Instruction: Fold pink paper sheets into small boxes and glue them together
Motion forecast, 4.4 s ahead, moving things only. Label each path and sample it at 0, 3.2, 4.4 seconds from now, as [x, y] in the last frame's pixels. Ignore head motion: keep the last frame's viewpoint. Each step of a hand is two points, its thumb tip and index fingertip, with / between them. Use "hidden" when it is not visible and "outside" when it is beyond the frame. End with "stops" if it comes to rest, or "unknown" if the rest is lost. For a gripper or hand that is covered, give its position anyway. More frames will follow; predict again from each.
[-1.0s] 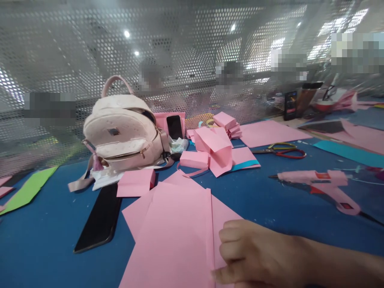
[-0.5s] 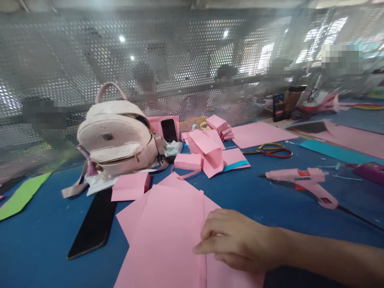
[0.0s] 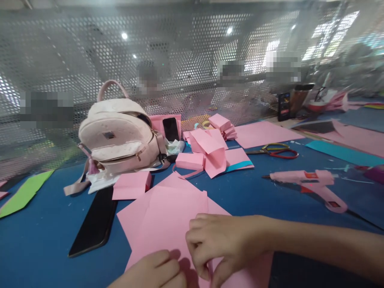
left hand: [190, 273]/[193, 273] outside/[203, 260] [204, 280]/[208, 265]

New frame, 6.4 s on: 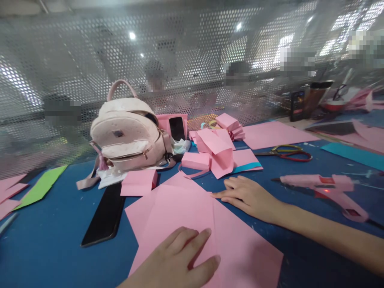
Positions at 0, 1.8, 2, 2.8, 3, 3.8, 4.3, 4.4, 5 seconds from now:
pink paper sheet with folded edge: [179, 230] [178, 240] [178, 238] [181, 225] [181, 225] [180, 225] [180, 228] [179, 229] [179, 220]
left hand: outside/[217, 255] [194, 271]/[215, 260] [191, 269]/[213, 262] [201, 271]/[205, 259] [204, 271]/[210, 253] [206, 277]/[214, 249] outside/[216, 273] outside/[213, 279] [197, 264]/[196, 259]

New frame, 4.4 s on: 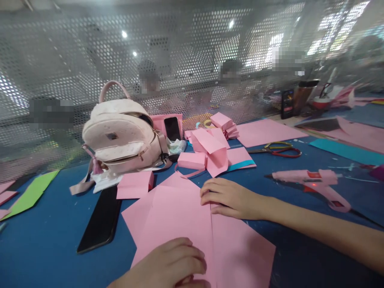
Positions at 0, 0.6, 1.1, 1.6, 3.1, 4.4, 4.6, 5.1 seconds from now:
pink paper sheet with folded edge: [177, 229] [177, 220] [180, 223] [179, 220] [180, 225] [181, 239] [181, 242] [180, 245]
left hand: outside/[210, 275] [195, 262]/[193, 257] [190, 270]/[189, 276] [189, 261]/[195, 264] [226, 269]/[242, 243] outside outside outside
right hand: [210, 211]/[204, 206] [214, 250]/[224, 242] [226, 245]/[232, 245] [226, 246]/[230, 242] [229, 236]/[231, 240] [236, 244]/[233, 249] [236, 244]/[234, 251] [237, 245]/[234, 252]

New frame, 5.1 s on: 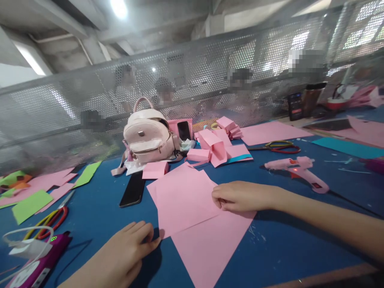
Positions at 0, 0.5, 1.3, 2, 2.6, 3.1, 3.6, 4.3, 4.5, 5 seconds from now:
pink paper sheet with folded edge: [186, 202] [186, 197] [187, 200] [186, 198] [190, 195] [191, 195] [190, 194] [191, 192] [192, 194] [201, 207]
left hand: [134, 253]/[166, 242] [187, 223]/[186, 224] [159, 235]/[161, 236] [196, 234]/[208, 223] [165, 238]/[178, 234] [169, 233]/[178, 233] [215, 217]/[222, 208] [220, 200]/[233, 202] [223, 198]/[225, 198] [236, 191]/[228, 203]
right hand: [226, 206]/[224, 211] [224, 216]/[217, 210] [223, 206]/[229, 209] [228, 196]/[230, 201] [230, 196]/[231, 200] [231, 196]/[231, 201] [232, 197]/[230, 200] [224, 181]/[224, 192] [224, 180]/[225, 190] [229, 179]/[221, 186]

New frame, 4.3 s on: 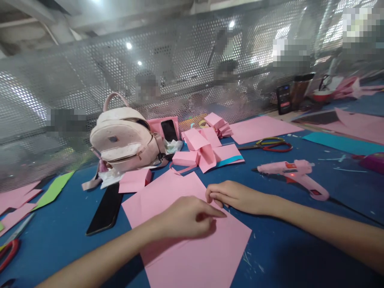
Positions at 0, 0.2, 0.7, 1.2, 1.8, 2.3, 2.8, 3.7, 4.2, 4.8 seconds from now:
pink paper sheet with folded edge: [173, 210] [174, 213] [182, 238] [216, 278] [216, 244] [206, 230] stops
left hand: [207, 218]/[223, 219] [211, 215]/[213, 214] [226, 211]/[215, 228] [198, 227]/[189, 237] [184, 203]/[179, 196] [187, 211]/[182, 218] [183, 213]/[179, 226] [182, 215]/[181, 217] [183, 216]/[182, 217] [185, 210]/[182, 214]
right hand: [211, 194]/[212, 206] [211, 192]/[213, 204] [216, 197]/[207, 202] [208, 244]/[210, 231] [184, 205]/[185, 205] [186, 213]/[194, 216] [192, 217]/[194, 221] [190, 215]/[192, 221] [192, 217]/[193, 222] [188, 215]/[193, 221]

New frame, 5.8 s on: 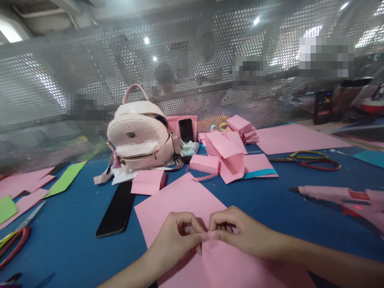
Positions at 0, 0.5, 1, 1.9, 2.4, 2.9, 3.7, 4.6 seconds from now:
pink paper sheet with folded edge: [235, 266] [234, 265] [220, 251] [184, 273] [194, 287] [198, 283] [197, 280] [193, 275]
left hand: [211, 236]/[203, 241] [208, 235]/[204, 238] [201, 245]/[181, 241] [202, 240]/[202, 236] [212, 243]/[201, 255] [212, 243]/[204, 258] [207, 242]/[202, 251] [211, 234]/[199, 244]
right hand: [208, 235]/[219, 244] [209, 230]/[218, 238] [218, 191]/[226, 201] [213, 239]/[207, 240] [208, 245]/[213, 244] [208, 248]/[213, 246] [209, 243]/[211, 242] [205, 236]/[214, 238]

